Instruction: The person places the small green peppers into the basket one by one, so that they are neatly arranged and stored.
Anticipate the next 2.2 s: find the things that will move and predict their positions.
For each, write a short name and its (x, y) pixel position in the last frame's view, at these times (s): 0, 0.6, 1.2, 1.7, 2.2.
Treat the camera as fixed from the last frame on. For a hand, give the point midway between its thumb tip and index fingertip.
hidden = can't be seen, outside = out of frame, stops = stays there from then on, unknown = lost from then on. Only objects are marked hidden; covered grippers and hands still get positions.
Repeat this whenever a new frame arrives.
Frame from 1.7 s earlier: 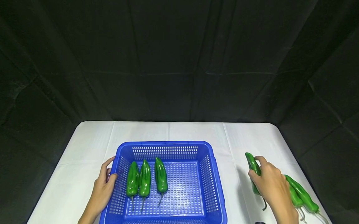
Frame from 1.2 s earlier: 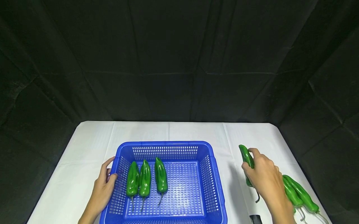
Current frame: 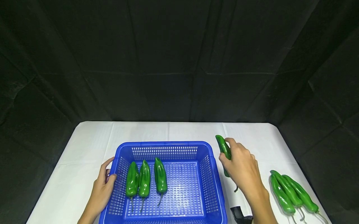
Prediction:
small green pepper: (226, 155) (213, 153) (201, 158) (188, 163) (181, 166)
right hand: (229, 144) (216, 144) (204, 149) (191, 153) (183, 156)

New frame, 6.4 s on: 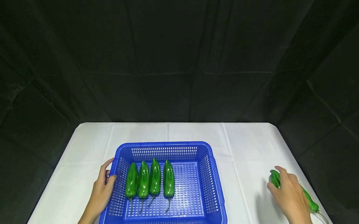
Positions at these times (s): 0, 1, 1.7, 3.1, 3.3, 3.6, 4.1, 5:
small green pepper: (281, 195) (281, 195) (279, 195) (277, 181) (275, 178) (270, 172) (262, 166) (246, 156)
right hand: (275, 172) (278, 182) (277, 180) (274, 169) (273, 165) (269, 161) (261, 154) (246, 147)

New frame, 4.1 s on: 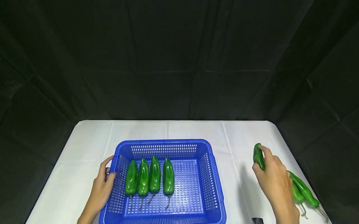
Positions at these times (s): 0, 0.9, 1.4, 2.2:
small green pepper: (261, 164) (245, 154) (225, 153) (201, 156)
right hand: (260, 152) (245, 145) (226, 144) (202, 146)

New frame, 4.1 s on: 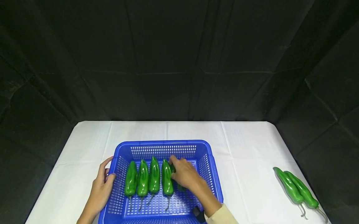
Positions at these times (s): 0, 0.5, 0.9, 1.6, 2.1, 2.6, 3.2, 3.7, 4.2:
right hand: (178, 166) (177, 167) (178, 163) (191, 148) (225, 141) (261, 155) (281, 171) (284, 177) (285, 176)

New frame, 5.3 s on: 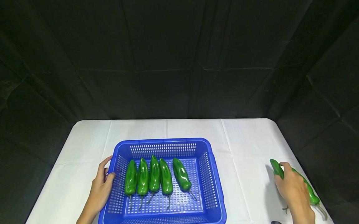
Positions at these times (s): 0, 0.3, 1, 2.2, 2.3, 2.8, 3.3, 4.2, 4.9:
small green pepper: (281, 177) (278, 172) (271, 162) (232, 150) (226, 150) (204, 153) (190, 161) (186, 174) (189, 175)
right hand: (282, 166) (280, 161) (273, 152) (233, 140) (228, 139) (205, 144) (193, 152) (189, 162) (196, 155)

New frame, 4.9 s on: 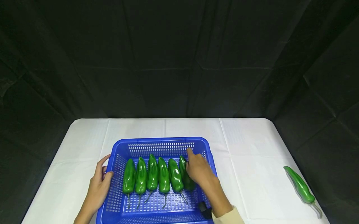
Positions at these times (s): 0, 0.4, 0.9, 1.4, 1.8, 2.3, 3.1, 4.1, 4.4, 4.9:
small green pepper: (300, 184) (300, 184) (300, 184) (300, 184) (300, 184) (300, 184) (299, 183) (283, 167) (273, 159) (260, 152)
right hand: (194, 154) (212, 142) (263, 153) (297, 170) (298, 177) (300, 178) (301, 178) (284, 158) (275, 153) (260, 146)

